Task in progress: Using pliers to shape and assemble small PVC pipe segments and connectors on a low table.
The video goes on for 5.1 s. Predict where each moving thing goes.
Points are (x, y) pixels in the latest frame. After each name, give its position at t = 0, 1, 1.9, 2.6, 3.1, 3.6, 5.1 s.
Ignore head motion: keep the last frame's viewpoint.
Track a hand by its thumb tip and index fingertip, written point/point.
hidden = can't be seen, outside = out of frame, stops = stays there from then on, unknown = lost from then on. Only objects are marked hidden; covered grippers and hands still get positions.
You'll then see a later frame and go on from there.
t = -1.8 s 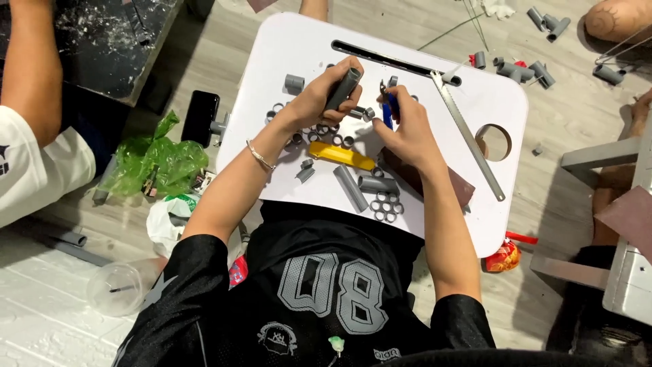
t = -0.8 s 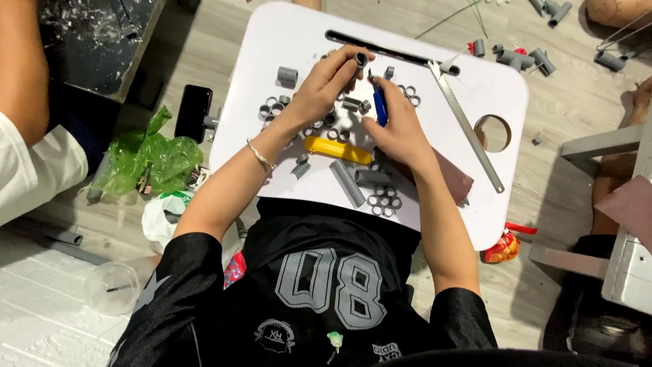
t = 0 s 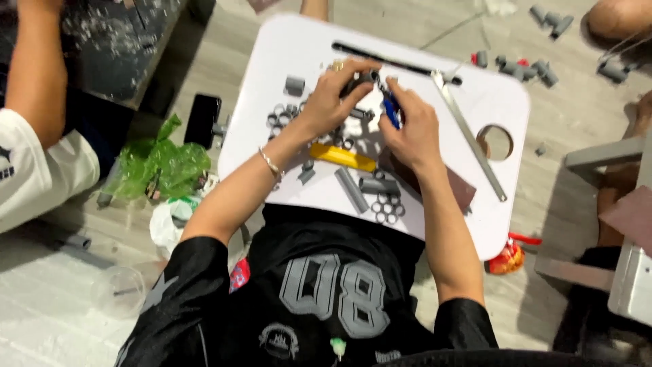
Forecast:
left hand: (374, 87)/(382, 67) (373, 84)/(385, 68) (376, 86)/(368, 83) (376, 95)/(376, 85) (376, 97)/(380, 82) (375, 101)/(377, 85) (369, 85)/(370, 74)
right hand: (386, 119)/(386, 79) (385, 110)/(391, 74) (384, 115)/(385, 85) (385, 120)/(387, 84) (388, 118)/(392, 78) (387, 118)/(388, 96) (381, 111)/(385, 110)

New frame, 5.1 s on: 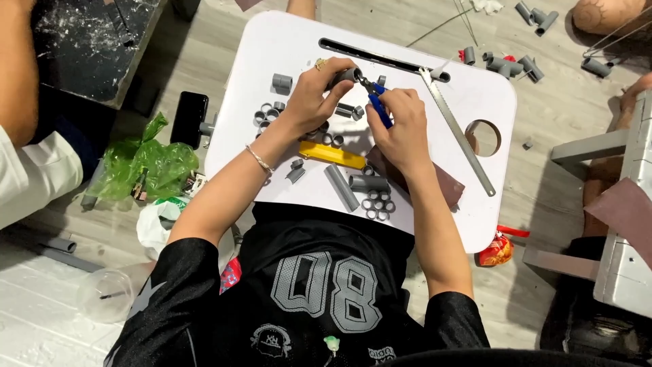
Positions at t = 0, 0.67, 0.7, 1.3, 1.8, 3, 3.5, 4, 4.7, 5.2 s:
grey PVC pipe segment: (341, 77) (338, 79) (338, 80) (336, 80) (339, 81) (338, 91) (340, 89) (341, 87) (336, 85) (338, 92)
left hand: (355, 83)/(357, 71) (351, 80)/(356, 70) (351, 80)/(356, 70) (353, 85)/(351, 70) (355, 87)/(354, 73) (354, 97)/(355, 82) (355, 96)/(354, 79) (359, 94)/(353, 75) (350, 94)/(351, 77) (354, 99)/(350, 84)

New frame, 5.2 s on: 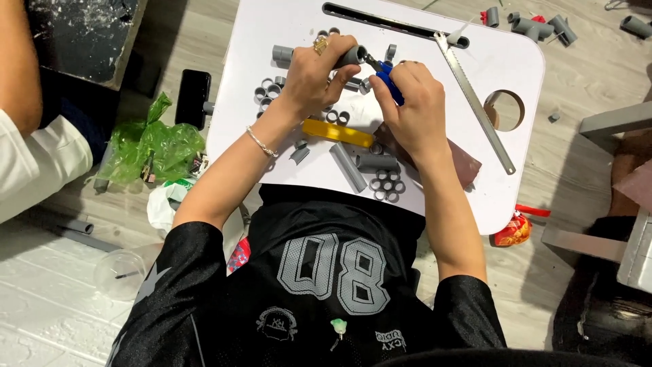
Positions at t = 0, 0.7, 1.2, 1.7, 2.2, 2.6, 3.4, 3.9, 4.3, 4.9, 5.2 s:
left hand: (363, 65)/(359, 48) (359, 68)/(360, 52) (344, 44)/(359, 60) (342, 38)/(355, 60) (350, 43)/(359, 58) (354, 44)/(359, 54) (359, 44)/(362, 54) (361, 44)/(365, 49) (362, 47)/(364, 47) stops
right hand: (374, 79)/(388, 86) (373, 74)/(397, 96) (378, 76)/(395, 87) (374, 78)/(389, 85) (373, 77)/(386, 82) (374, 76)/(388, 84) (370, 76)/(398, 95) (372, 76)/(396, 100) (370, 78)/(398, 102) (370, 72)/(396, 104) (369, 76)/(395, 106)

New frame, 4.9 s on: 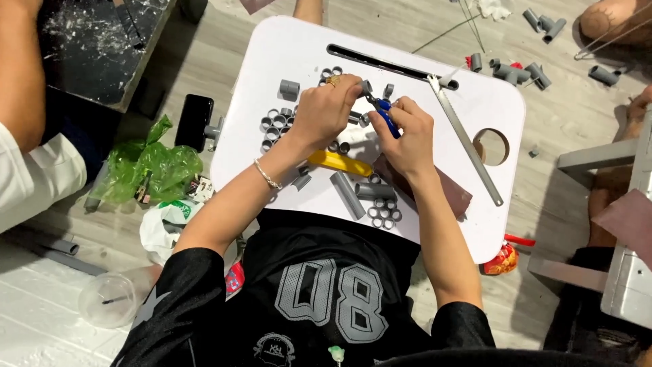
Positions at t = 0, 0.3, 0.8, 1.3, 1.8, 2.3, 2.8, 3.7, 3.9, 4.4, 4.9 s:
grey PVC pipe segment: (356, 92) (355, 92) (359, 97) (359, 99) stops
blue-handled cutting pliers: (383, 111) (383, 111) (382, 115) (383, 119) (379, 120) stops
left hand: (360, 87)/(362, 83) (363, 90)/(363, 79) (359, 91)/(360, 90) (359, 92)/(360, 93) (356, 94)/(355, 102) stops
right hand: (368, 108)/(391, 137) (368, 111)/(390, 139) (370, 118)/(378, 125) (371, 116)/(381, 131) (372, 125)/(372, 114) (379, 131)/(368, 113) (376, 130)/(373, 112) (377, 132)/(370, 127) (376, 132)/(372, 129) (367, 124)/(372, 129) (369, 126)/(371, 117)

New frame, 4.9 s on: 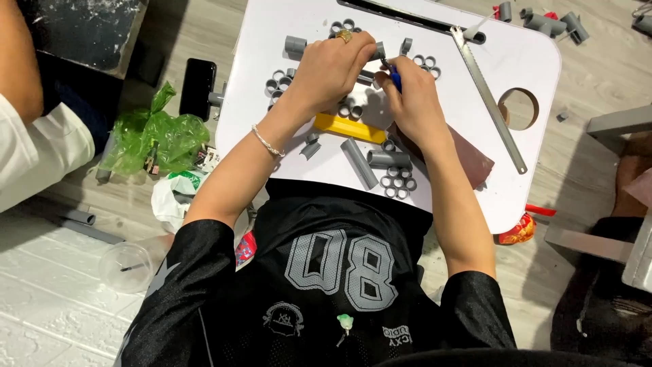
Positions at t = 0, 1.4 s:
left hand: (371, 46)/(368, 49) (380, 62)/(390, 43)
right hand: (382, 80)/(384, 69) (368, 73)/(370, 47)

